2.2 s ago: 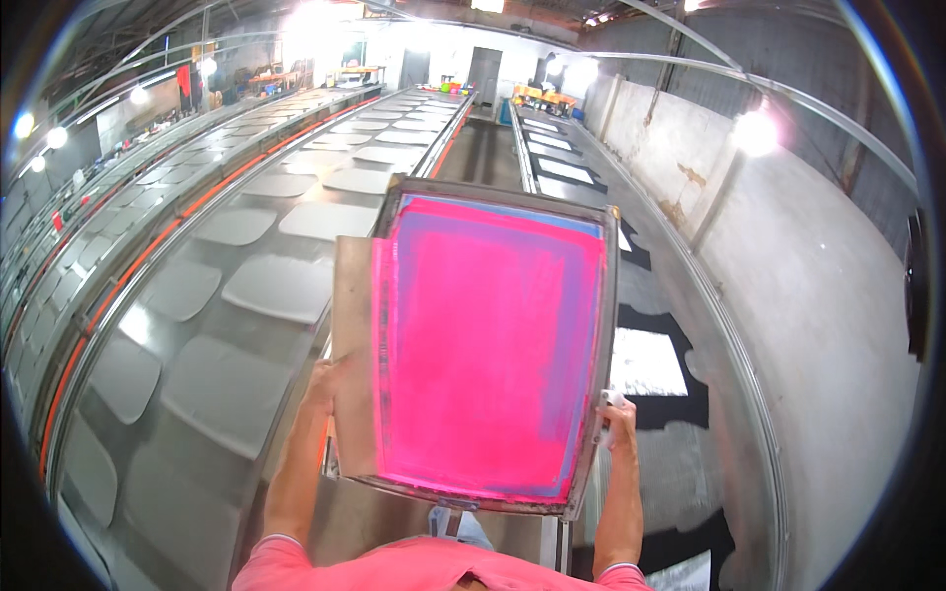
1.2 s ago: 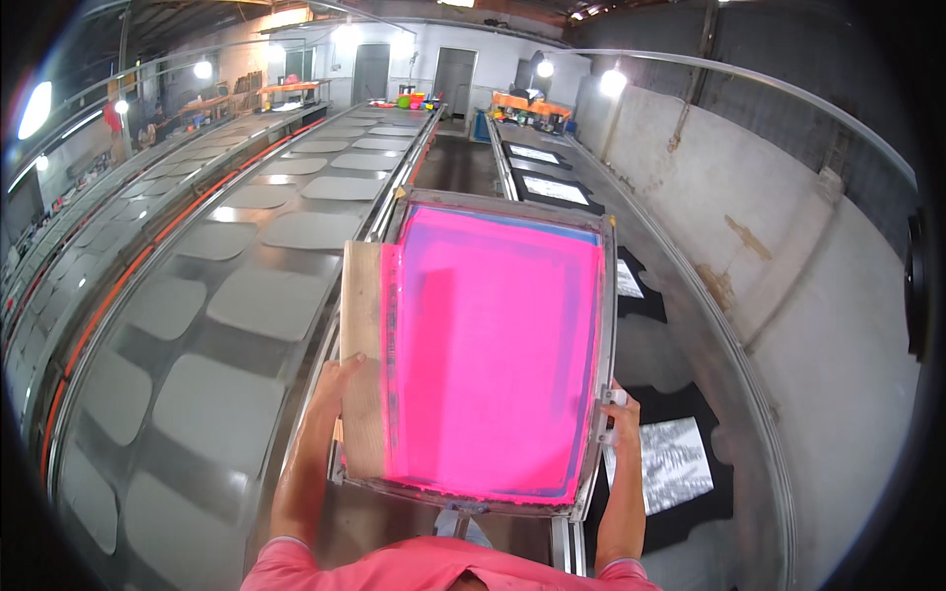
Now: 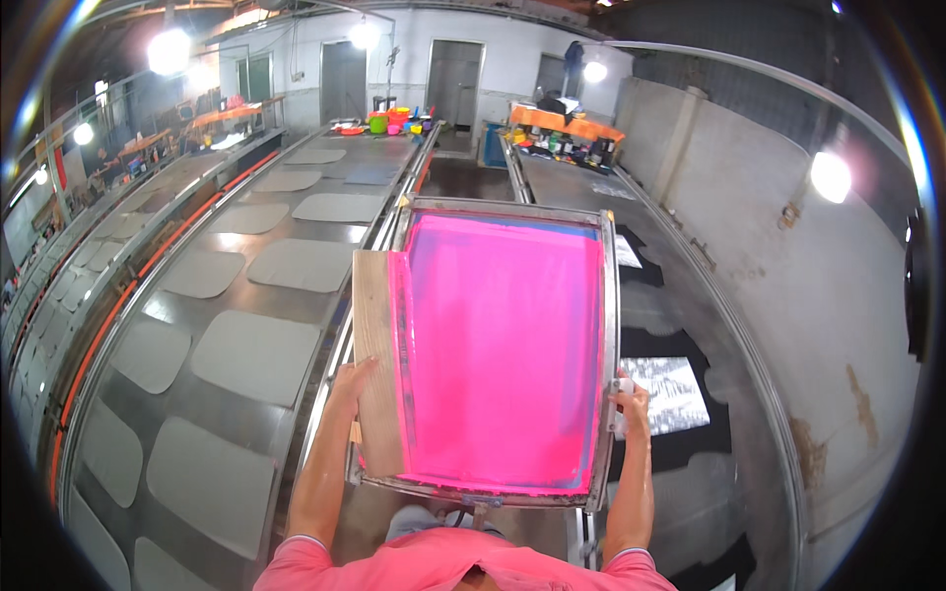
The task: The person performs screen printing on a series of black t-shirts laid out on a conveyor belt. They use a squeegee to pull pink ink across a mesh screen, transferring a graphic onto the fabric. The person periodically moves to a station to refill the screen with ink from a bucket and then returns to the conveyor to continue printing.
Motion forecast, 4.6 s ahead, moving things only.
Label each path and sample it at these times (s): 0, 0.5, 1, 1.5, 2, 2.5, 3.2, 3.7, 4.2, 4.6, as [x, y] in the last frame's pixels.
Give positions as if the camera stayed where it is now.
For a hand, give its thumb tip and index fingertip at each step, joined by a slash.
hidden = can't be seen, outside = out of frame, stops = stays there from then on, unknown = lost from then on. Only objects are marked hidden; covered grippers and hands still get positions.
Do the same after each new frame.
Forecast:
pink mesh printing screen: [495, 355] [499, 240] [560, 197] [550, 176] [545, 173] [544, 170] [544, 170] hidden hidden hidden
wooden squeegee: [381, 362] [424, 229] [489, 162] [496, 158] [506, 175] [512, 178] hidden hidden hidden hidden
red bucket lid with white smears: hidden [379, 116] [379, 116] [379, 116] [379, 116] [379, 116] [379, 116] [375, 115] [370, 118] [367, 100]
left hand: [373, 361]/[375, 369] [421, 220]/[423, 230] [477, 152]/[482, 156] [491, 150]/[494, 155] [506, 171]/[507, 177] [513, 175]/[512, 181] [416, 147]/[418, 149] [392, 131]/[393, 133] [389, 143]/[391, 145] [390, 147]/[391, 148]
right hand: [611, 398]/[615, 373] [576, 264]/[580, 250] [583, 236]/[583, 237] [568, 205]/[571, 207] [563, 211]/[569, 225] [585, 194]/[589, 201] [462, 179]/[465, 187] [384, 123]/[381, 119] [379, 118]/[375, 116] [375, 96]/[371, 97]

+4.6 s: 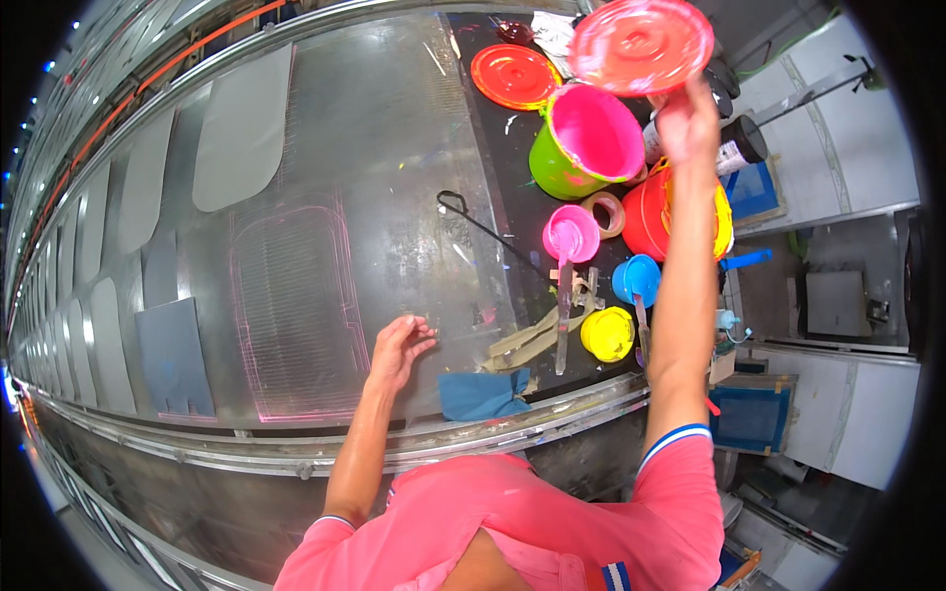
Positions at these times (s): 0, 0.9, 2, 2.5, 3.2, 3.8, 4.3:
red bucket lid with white smears: [640, 46] [433, 173] stops
green bucket of pink ink: [587, 143] [587, 143] [541, 157] [589, 145] [635, 123] [643, 150] [643, 163]
metal spatula with pink ink: [563, 307] [559, 289] [637, 152] [660, 164] [680, 180] [695, 180] [699, 181]
left hand: [411, 317]/[421, 320] [501, 139]/[514, 145] [491, 164]/[498, 149] [526, 149]/[521, 135] [603, 87]/[609, 79] [602, 132]/[626, 126] [605, 155]/[622, 149]
right hand: [692, 75]/[680, 57] [553, 331]/[565, 317] [626, 136]/[621, 150] [646, 146]/[639, 151] [676, 172]/[669, 156] [688, 197]/[673, 170] [683, 203]/[675, 176]

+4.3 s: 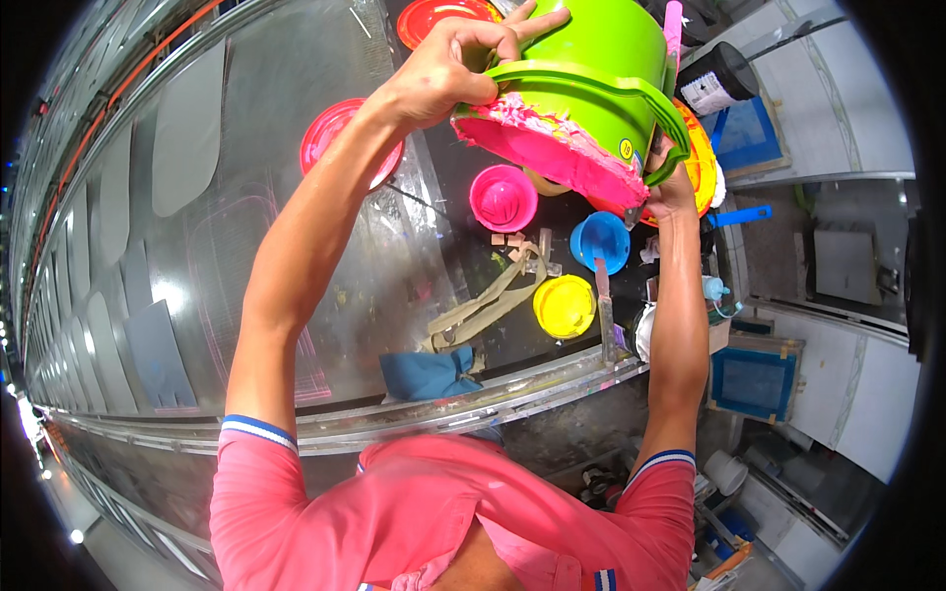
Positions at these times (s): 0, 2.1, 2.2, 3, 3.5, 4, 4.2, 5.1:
green bucket of pink ink: [573, 100] [586, 109] [585, 109] [593, 108] [594, 107] [592, 107] [591, 108] [580, 100]
metal spatula with pink ink: [661, 118] [697, 94] [697, 94] [709, 84] [709, 82] [711, 81] [710, 81] [688, 75]
left hand: [488, 97]/[507, 85] [489, 115]/[502, 103] [486, 114]/[499, 102] [481, 112]/[497, 102] [486, 113]/[503, 102] [483, 114]/[500, 103] [485, 116]/[502, 105] [478, 102]/[491, 88]
right hand: [640, 147]/[630, 114] [670, 146]/[659, 125] [672, 146]/[659, 126] [685, 142]/[664, 130] [685, 142]/[664, 132] [687, 142]/[664, 130] [688, 142]/[665, 129] [660, 148]/[654, 110]

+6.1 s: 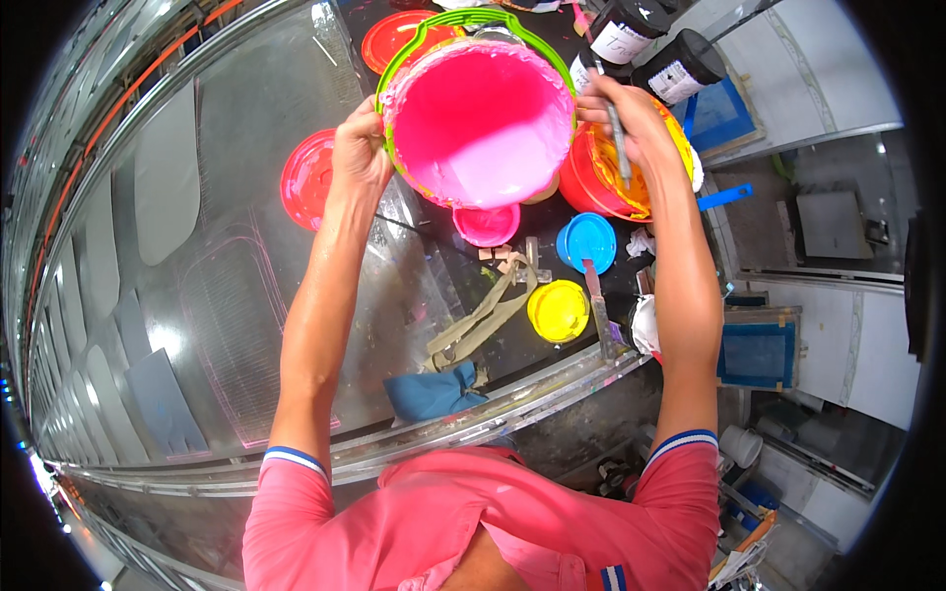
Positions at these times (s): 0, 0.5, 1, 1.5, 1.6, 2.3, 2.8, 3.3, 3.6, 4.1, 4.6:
red bucket lid with white smears: [322, 179] [322, 179] [322, 179] [322, 179] [322, 179] [322, 179] [341, 154] [484, 55] [475, 59] stops
green bucket of pink ink: [479, 117] [475, 119] [448, 117] [424, 71] [433, 63] [467, 92] stops
metal spatula with pink ink: [608, 106] [493, 242] [497, 240] [464, 293] [465, 284] [470, 281] [479, 281] [476, 282] [465, 286] [466, 284] [433, 262]
light blue water bottle: [691, 274] [691, 274] [691, 274] [691, 274] [691, 274] [691, 274] [691, 274] [691, 274] [691, 274] [691, 274] [676, 245]
left hand: [387, 121]/[398, 87] [386, 116]/[398, 85] [355, 119]/[365, 92] [333, 105]/[343, 82] [347, 95]/[360, 75] [389, 206]/[398, 202] [302, 189]/[301, 189] [444, 68]/[454, 59] [418, 136]/[418, 121] [421, 337]/[440, 339] [432, 273]/[418, 269]
right hand: [601, 77]/[592, 92] [497, 282]/[490, 284] [482, 273]/[471, 278] [456, 292]/[446, 296] [463, 274]/[453, 279] [483, 278]/[465, 282] [495, 278]/[474, 285] [480, 290]/[468, 290] [456, 291]/[445, 289] [635, 372]/[632, 368] [658, 257]/[669, 244]

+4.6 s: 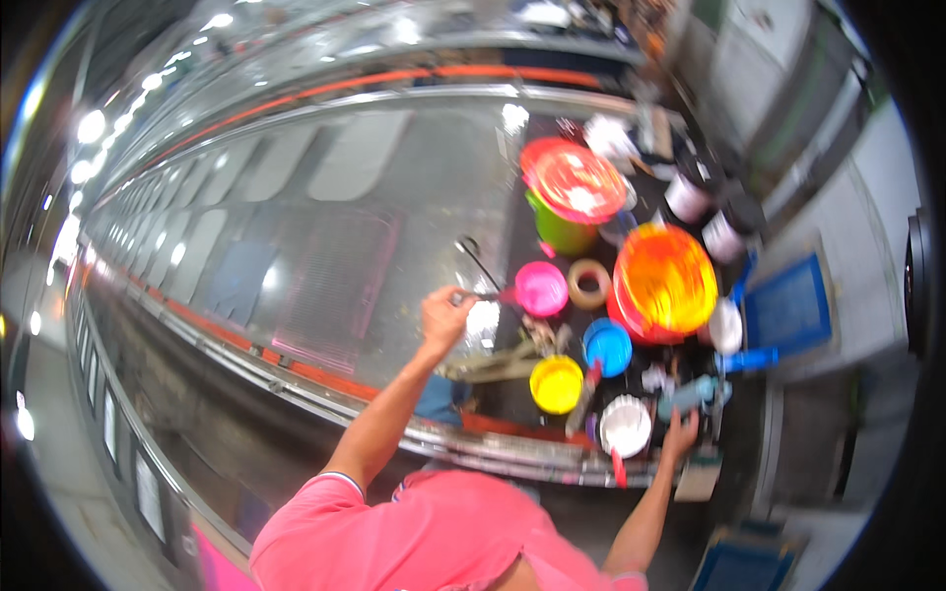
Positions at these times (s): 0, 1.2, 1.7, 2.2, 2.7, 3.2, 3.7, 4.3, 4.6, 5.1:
metal spatula with pink ink: [483, 297] [501, 246] [505, 252] [511, 244] [512, 244] [510, 246] [509, 247] [510, 248] [507, 242] [504, 240]
light blue water bottle: [692, 396] [570, 197] [551, 208] [543, 216] [551, 220] [557, 226] [553, 230] [552, 235] [556, 238] [567, 243]
left hand: [477, 298]/[471, 294] [497, 245]/[491, 242] [499, 248]/[496, 247] [501, 241]/[499, 239] [500, 242]/[499, 241] [500, 243]/[497, 246] [500, 246]/[497, 247] [501, 245]/[497, 246] [498, 239]/[494, 240] [495, 237]/[492, 236]
right hand: [676, 411]/[693, 405] [604, 196]/[576, 176] [580, 202]/[561, 191] [573, 208]/[552, 196] [573, 210]/[559, 202] [570, 219]/[560, 209] [567, 228]/[552, 217] [559, 231]/[550, 222] [564, 233]/[557, 228] [573, 238]/[565, 233]

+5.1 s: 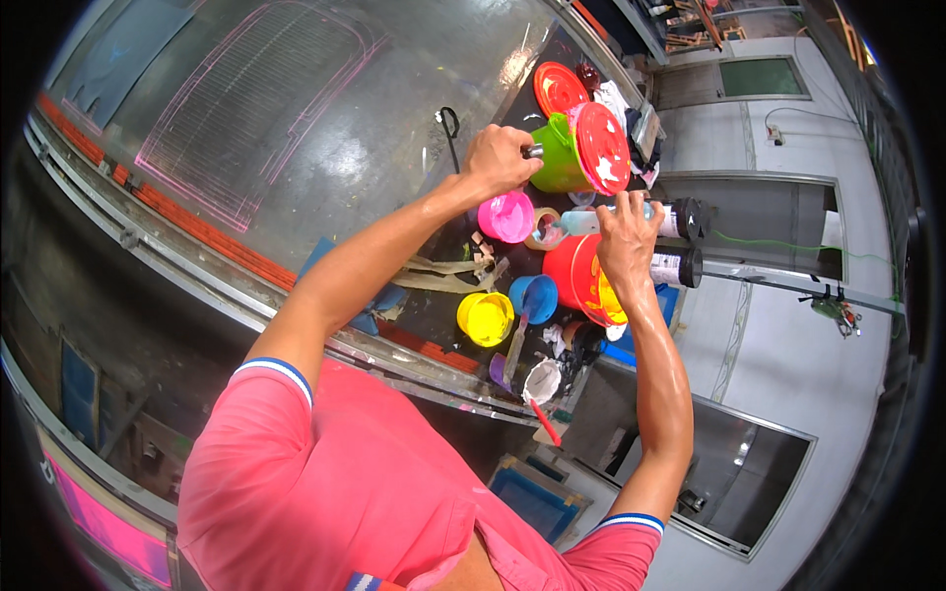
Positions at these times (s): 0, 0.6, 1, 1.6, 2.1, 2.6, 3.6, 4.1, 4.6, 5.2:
metal spatula with pink ink: [526, 160] [522, 167] [529, 172] [514, 184] [546, 213] [563, 234] [498, 276] [484, 278] [287, 389] [31, 373]
small pink cup: [506, 216] [506, 216] [506, 216] [506, 216] [506, 216] [506, 216] [501, 218] [480, 206] [217, 298] [67, 359]
light blue water bottle: [600, 220] [588, 238] [630, 301] [546, 367] [575, 382] [575, 382] [575, 382] [575, 382] [575, 382] hidden
left hand: [537, 162]/[527, 154] [534, 165]/[521, 155] [535, 170]/[520, 159] [519, 158]/[501, 151] [549, 219]/[553, 205] [556, 219]/[566, 213] [484, 236]/[492, 202] [434, 203]/[448, 186] [184, 295]/[205, 266] [63, 376]/[59, 345]
right hand: [612, 224]/[606, 213] [607, 252]/[602, 223] [624, 322]/[638, 299] [542, 372]/[551, 376] [605, 429]/[605, 427] [556, 235]/[563, 232] [520, 317]/[511, 304] [503, 330]/[494, 311] [343, 422]/[320, 387] [23, 356]/[23, 352]

